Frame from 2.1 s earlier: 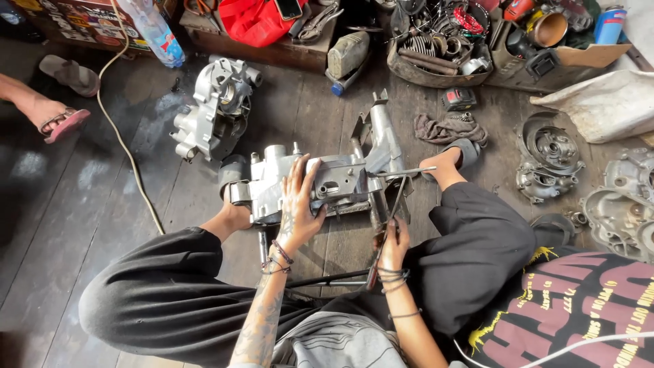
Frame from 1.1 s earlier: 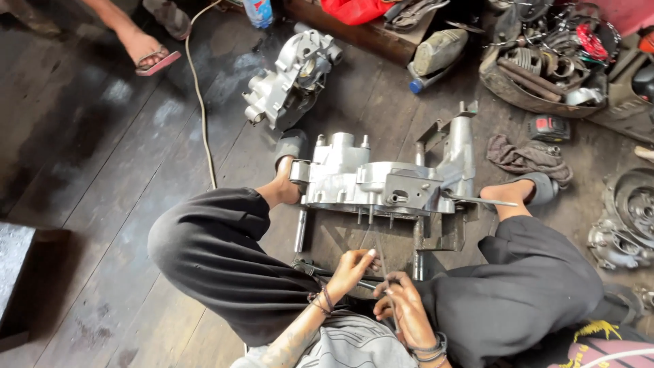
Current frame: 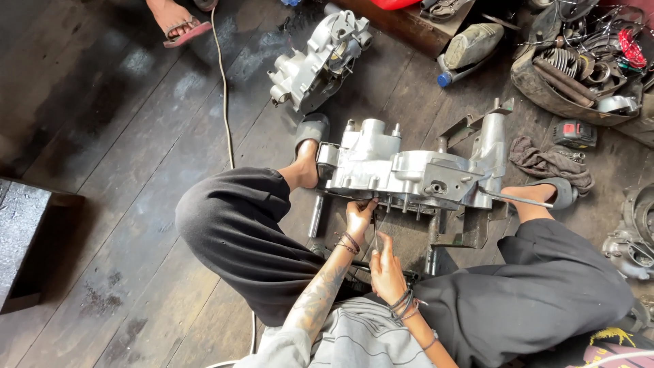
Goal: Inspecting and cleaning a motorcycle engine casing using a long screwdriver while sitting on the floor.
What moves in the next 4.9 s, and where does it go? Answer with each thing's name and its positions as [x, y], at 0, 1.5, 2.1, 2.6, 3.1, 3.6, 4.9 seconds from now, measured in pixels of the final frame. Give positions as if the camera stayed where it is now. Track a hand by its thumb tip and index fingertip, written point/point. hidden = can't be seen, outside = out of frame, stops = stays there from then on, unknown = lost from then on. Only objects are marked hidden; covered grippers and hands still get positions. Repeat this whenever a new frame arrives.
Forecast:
long screwdriver with dark red handle: [376, 245] [377, 237] [376, 244] [381, 239] [385, 242] [384, 238] [370, 234]
left hand: [377, 198]/[378, 205] [374, 204]/[374, 223] [378, 214]/[385, 233] [379, 223]/[381, 233] [385, 224]/[380, 234] [384, 216]/[378, 221] [368, 216]/[366, 226]
right hand: [376, 252]/[374, 235] [376, 248]/[371, 245] [383, 255]/[374, 260] [392, 271]/[386, 255] [398, 274]/[393, 257] [389, 262]/[388, 246] [379, 264]/[377, 247]

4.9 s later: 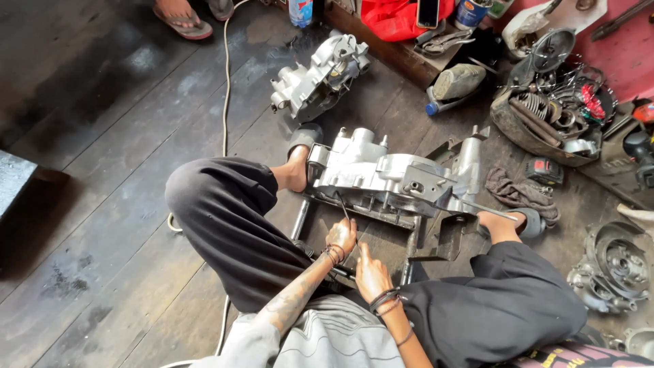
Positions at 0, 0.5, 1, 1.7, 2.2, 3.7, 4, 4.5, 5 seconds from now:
long screwdriver with dark red handle: [354, 234] [363, 246] [357, 240] [360, 244] [346, 244] [345, 245] [351, 247] [371, 253] [367, 253]
left hand: [353, 219]/[350, 229] [361, 229]/[357, 233] [357, 229]/[353, 232] [358, 229]/[354, 233] [347, 227]/[344, 230] [345, 221]/[343, 224] [348, 221]/[343, 224] [336, 215]/[337, 212] [338, 209]/[337, 208]
right hand: [360, 260]/[359, 245] [373, 267]/[371, 251] [366, 258]/[366, 263] [367, 257]/[365, 271] [353, 260]/[351, 271] [346, 261]/[343, 265] [357, 256]/[354, 260] [379, 273]/[368, 267] [377, 274]/[368, 267]

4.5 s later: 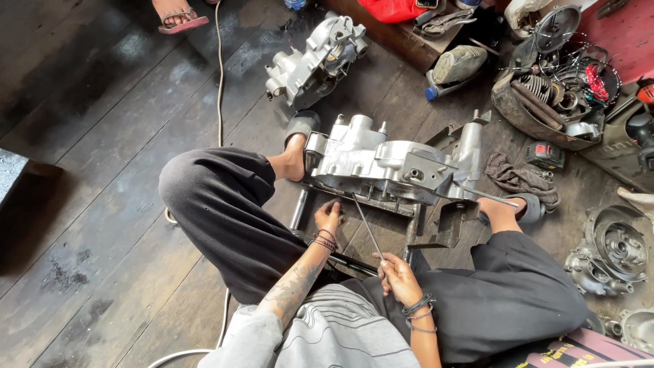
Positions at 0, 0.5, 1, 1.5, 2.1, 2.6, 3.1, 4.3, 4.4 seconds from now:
left hand: [337, 203]/[338, 200] [339, 197]/[338, 196] [343, 196]/[341, 200] [334, 191]/[332, 195] [322, 185]/[347, 190] [323, 190]/[346, 187] [319, 189]/[340, 191] [307, 197]/[321, 198] [307, 196]/[321, 197]

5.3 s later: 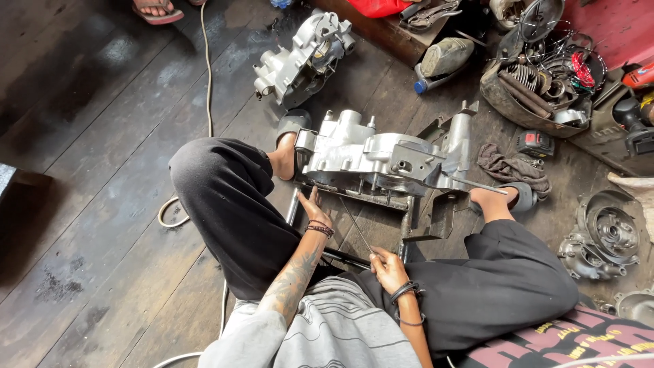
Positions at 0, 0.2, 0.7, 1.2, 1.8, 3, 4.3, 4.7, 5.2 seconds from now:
left hand: [296, 192]/[314, 187] [296, 189]/[313, 184] [293, 188]/[312, 183] [291, 174]/[316, 182] [286, 172]/[314, 181] [285, 172]/[315, 177] [296, 172]/[331, 182] [299, 170]/[343, 178] [315, 185]/[311, 188]

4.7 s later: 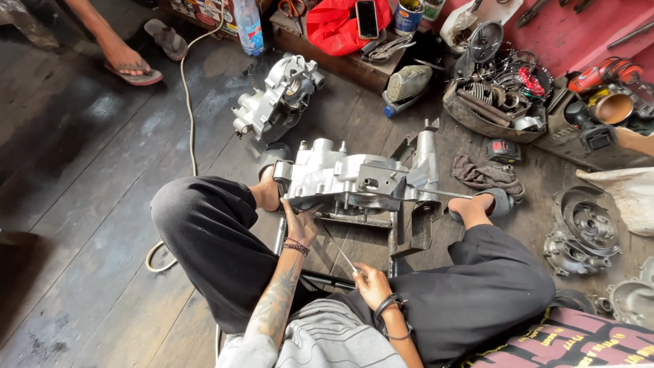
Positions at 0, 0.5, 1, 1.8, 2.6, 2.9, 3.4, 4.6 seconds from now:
long screwdriver with dark red handle: [347, 261] [347, 255] [331, 244] [352, 237] [336, 239] [334, 242] [331, 237] [343, 231]
left hand: [281, 199]/[325, 203] [300, 213]/[297, 216] [293, 208]/[293, 214] [316, 218]/[311, 213] [339, 208]/[336, 208] [337, 212]/[332, 212] [335, 210]/[333, 207] [342, 212]/[340, 207]
right hand: [355, 272]/[351, 264] [357, 272]/[352, 263] [340, 259]/[333, 247] [356, 242]/[348, 234] [336, 241]/[331, 245] [332, 245]/[330, 250] [330, 242]/[325, 251] [348, 231]/[342, 231]

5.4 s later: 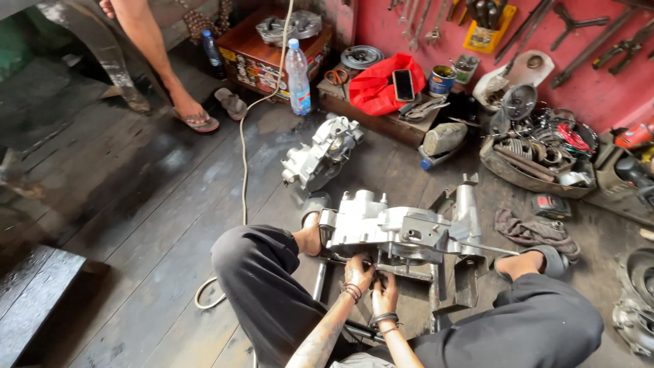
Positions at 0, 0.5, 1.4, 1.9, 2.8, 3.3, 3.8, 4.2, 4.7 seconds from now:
long screwdriver with dark red handle: [378, 276] [382, 277] [384, 297] [384, 306] [386, 307] [382, 298] [379, 299] [388, 299] [373, 308]
small dark flat scraper strip: hidden hidden [379, 267] [381, 284] [385, 295] [381, 293] [379, 289] [386, 272] [374, 273]
left hand: [375, 263]/[370, 254] [378, 263]/[373, 255] [389, 278]/[382, 261] [388, 297]/[382, 272] [390, 309]/[387, 284] [386, 306]/[384, 282] [383, 294]/[385, 282] [392, 279]/[390, 286] [379, 277]/[382, 278]
right hand: [379, 281]/[379, 270] [382, 282]/[382, 270] [390, 295]/[386, 293] [389, 318]/[385, 313] [387, 332]/[385, 341] [383, 330]/[380, 332] [381, 324]/[383, 336] [391, 301]/[390, 313] [370, 309]/[371, 318]

